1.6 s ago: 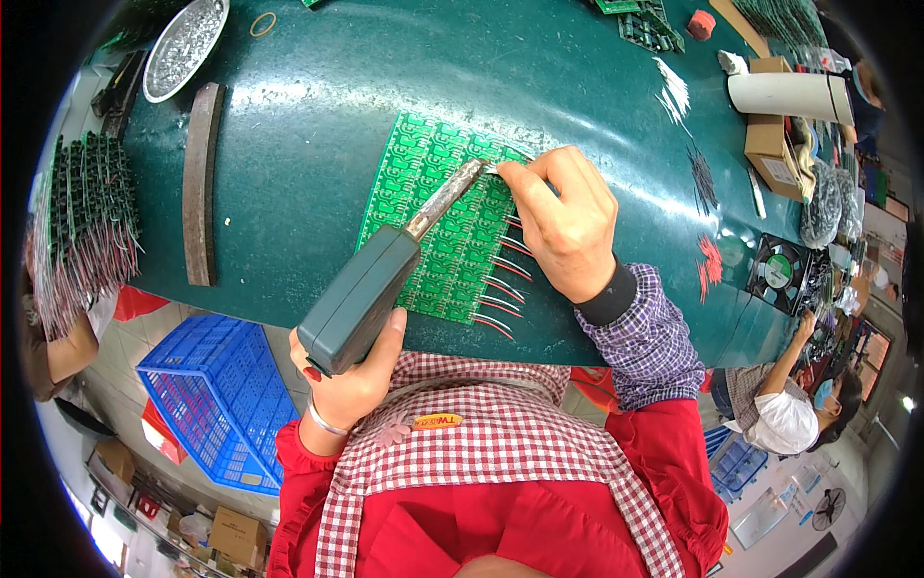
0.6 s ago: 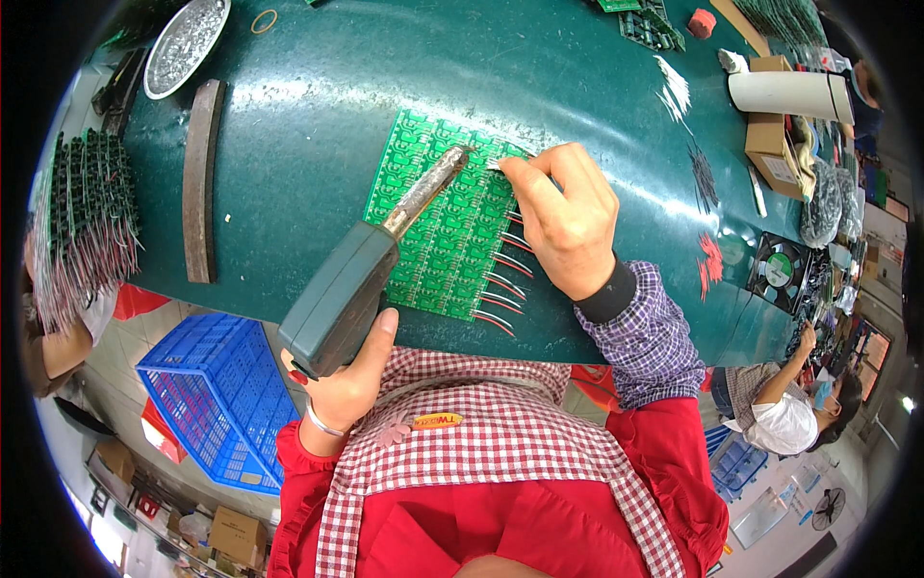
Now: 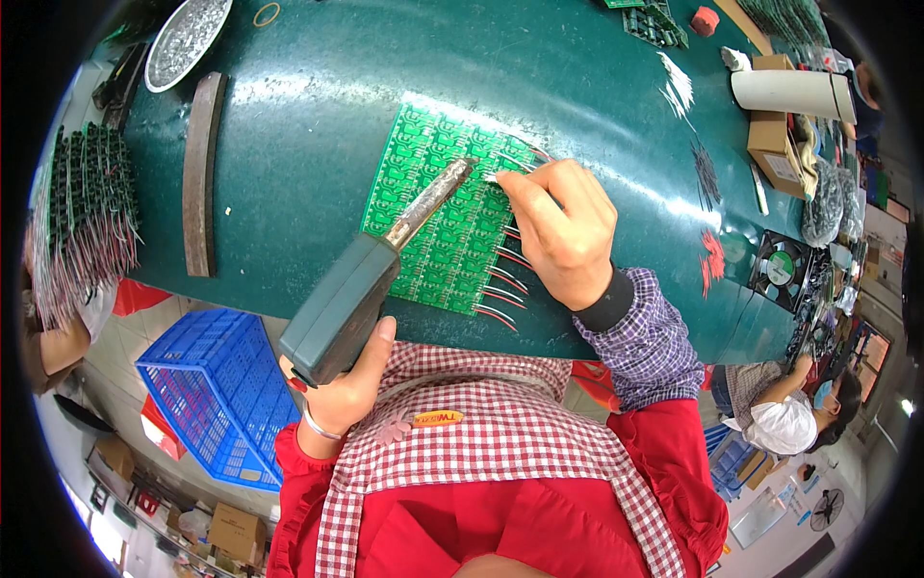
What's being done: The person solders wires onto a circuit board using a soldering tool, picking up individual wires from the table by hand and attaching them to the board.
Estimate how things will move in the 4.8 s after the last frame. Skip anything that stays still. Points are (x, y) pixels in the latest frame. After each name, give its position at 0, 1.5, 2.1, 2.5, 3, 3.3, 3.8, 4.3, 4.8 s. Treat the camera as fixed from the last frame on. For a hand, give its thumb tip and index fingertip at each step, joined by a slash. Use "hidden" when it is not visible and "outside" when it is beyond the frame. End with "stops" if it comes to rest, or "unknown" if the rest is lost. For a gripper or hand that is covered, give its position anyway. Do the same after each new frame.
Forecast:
dark green soldering gun: (355, 290) (359, 294) (354, 298) (353, 302) (356, 310) (361, 310) (356, 313) (367, 311) (350, 314)
bunch of short white wires: (491, 178) (490, 176) (495, 181) (487, 190) stops
left hand: (383, 328)/(362, 288) (388, 328)/(369, 298) (384, 338)/(363, 300) (384, 342)/(363, 307) (385, 340)/(372, 322) (390, 347)/(372, 318) (385, 344)/(374, 330) (389, 343)/(374, 319) (381, 345)/(364, 314)
right hand: (516, 199)/(506, 179) (514, 199)/(506, 178) (519, 201)/(513, 180) (512, 209)/(501, 195) stops

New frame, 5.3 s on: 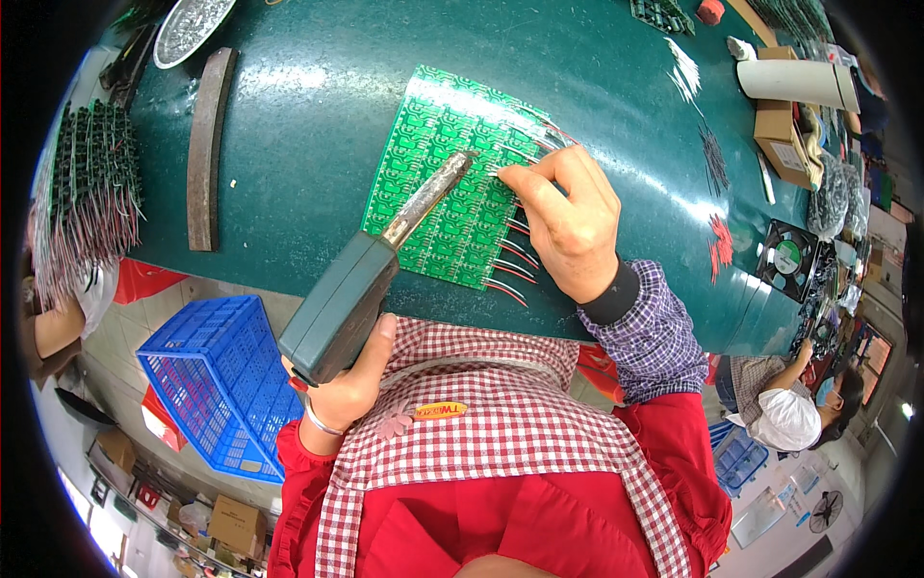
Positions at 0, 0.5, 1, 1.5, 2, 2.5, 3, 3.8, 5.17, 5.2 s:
dark green soldering gun: (352, 290) (352, 298) (360, 305) (359, 305) (355, 304) (349, 311) (355, 314) (354, 313) (345, 310) (340, 308)
bunch of short white wires: (494, 172) (490, 186) (488, 190) (488, 187) (488, 184) (487, 195) stops
left hand: (384, 329)/(367, 289) (383, 334)/(365, 299) (388, 339)/(375, 312) (388, 335)/(374, 313) (387, 337)/(368, 307) (382, 342)/(362, 310) (386, 348)/(370, 320) (386, 344)/(370, 322) (377, 335)/(355, 306) (373, 333)/(349, 304)
right hand: (520, 193)/(508, 176) (516, 204)/(507, 189) (514, 205)/(503, 192) (514, 205)/(504, 191) (514, 203)/(504, 189) (511, 210)/(504, 199) (509, 215)/(500, 207) (511, 217)/(501, 206) stops

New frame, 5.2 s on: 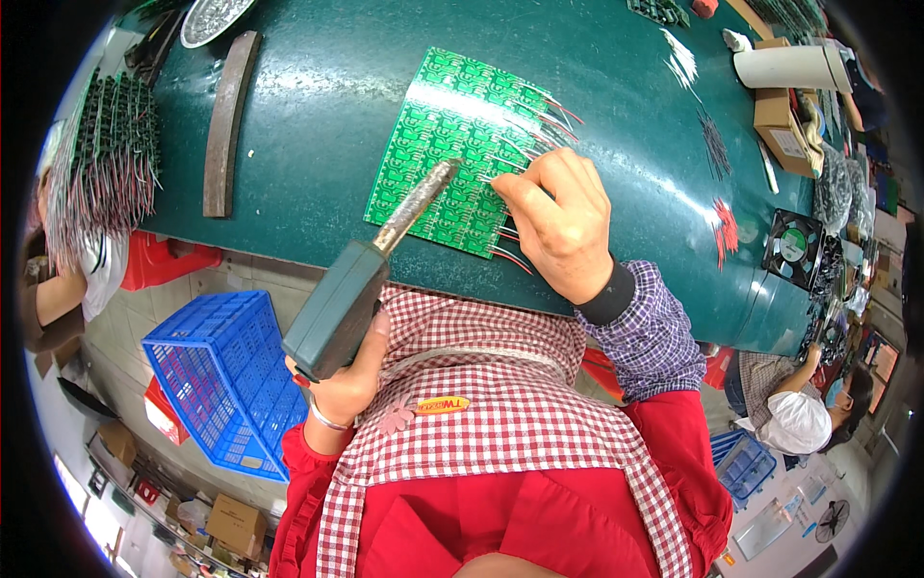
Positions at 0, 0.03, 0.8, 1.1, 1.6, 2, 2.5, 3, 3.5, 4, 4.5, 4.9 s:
dark green soldering gun: (348, 295) (343, 293) (154, 94) (225, 183) (306, 283) (336, 303) (358, 312) (366, 312) (352, 317) (351, 316) (360, 328) (364, 328)
bunch of short white wires: (485, 179) (485, 179) (489, 187) (488, 183) (491, 188) (482, 199) (483, 201) (484, 198) (484, 197) (486, 197) (476, 214) (476, 212)
left hand: (380, 322)/(358, 291) (376, 320)/(353, 289) (193, 95)/(188, 97) (255, 227)/(261, 189) (344, 324)/(323, 268) (371, 338)/(349, 299) (388, 342)/(377, 325) (395, 343)/(382, 322) (383, 344)/(368, 321) (381, 343)/(366, 314) (386, 354)/(375, 331) (393, 354)/(379, 333)
right hand: (512, 196)/(504, 185) (512, 196)/(504, 185) (510, 201)/(502, 190) (511, 200)/(502, 186) (511, 201)/(503, 189) (506, 217)/(497, 207) (508, 216)/(499, 206) (503, 214)/(500, 205) (504, 211)/(500, 203) (502, 214)/(502, 205) (487, 224)/(489, 218) (488, 223)/(489, 216)

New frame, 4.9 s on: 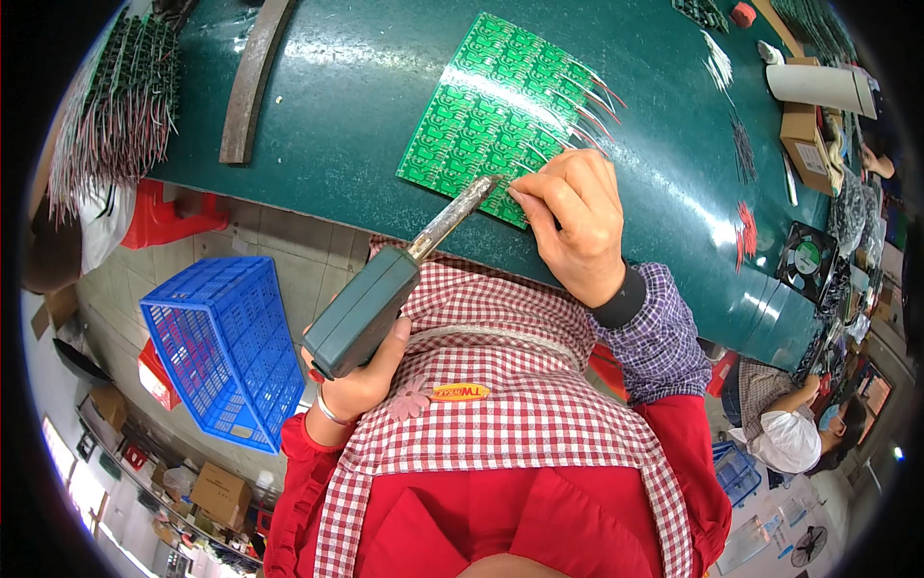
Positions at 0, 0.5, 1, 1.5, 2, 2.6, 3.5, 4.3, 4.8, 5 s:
dark green soldering gun: (375, 296) (380, 295) (371, 299) (381, 297) (358, 290) (326, 245) (336, 271) (360, 307) (372, 311) (373, 311)
single short white wire: hidden hidden hidden hidden hidden hidden (709, 63) (500, 203) (517, 213) (518, 213)
left hand: (404, 326)/(391, 303) (404, 325)/(392, 302) (401, 323)/(391, 305) (404, 327)/(391, 305) (392, 319)/(374, 285) (368, 279)/(339, 234) (384, 301)/(349, 253) (388, 335)/(377, 307) (399, 340)/(390, 320) (400, 340)/(392, 324)

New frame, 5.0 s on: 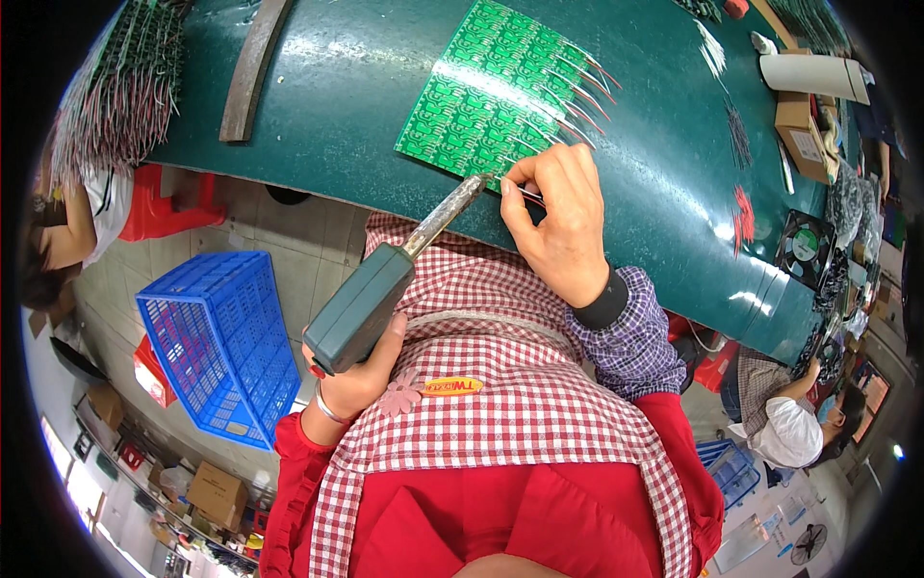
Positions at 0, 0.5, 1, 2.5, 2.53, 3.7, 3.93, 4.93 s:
dark green soldering gun: (372, 293) (360, 293) (269, 153) (245, 92) (248, 92) (298, 101) (334, 103) (399, 152)
bunch of short black wires: hidden hidden hidden (725, 123) (724, 123) (656, 87) (572, 56) (557, 62)
left hand: (399, 323)/(392, 306) (393, 320)/(382, 299) (294, 180)/(270, 153) (289, 122)/(274, 96) (291, 123)/(275, 97) (345, 143)/(312, 92) (383, 150)/(354, 99) (415, 200)/(405, 158)
right hand: (504, 189)/(517, 185) (503, 189)/(515, 185) (504, 194)/(512, 192) (730, 132)/(736, 132) (731, 133)/(737, 133) (670, 100)/(670, 91) (588, 75)/(591, 61) (571, 85)/(574, 64)

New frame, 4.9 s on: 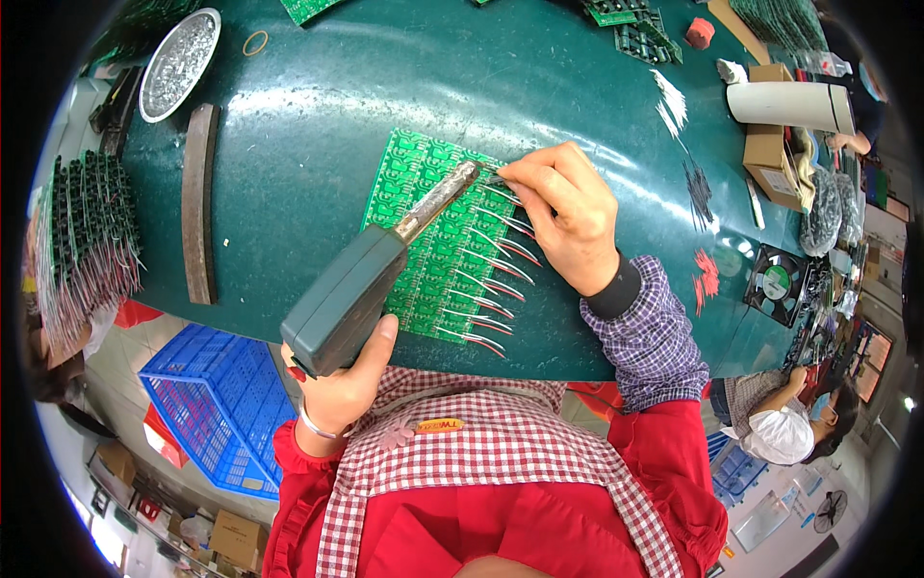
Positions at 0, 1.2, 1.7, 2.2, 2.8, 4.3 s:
dark green soldering gun: (360, 285) (351, 289) (351, 290) (343, 297) (353, 301) (350, 305)
bunch of short black wires: (494, 169) (494, 170) (497, 170) (489, 185) stops
left hand: (381, 324)/(365, 292) (374, 322)/(355, 289) (376, 323)/(357, 289) (368, 330)/(345, 295) (373, 337)/(357, 304) (371, 338)/(357, 309)
right hand: (511, 188)/(509, 173) (512, 186)/(508, 173) (520, 187)/(515, 174) (512, 203)/(507, 188) (519, 210)/(502, 192) (515, 212)/(503, 189)

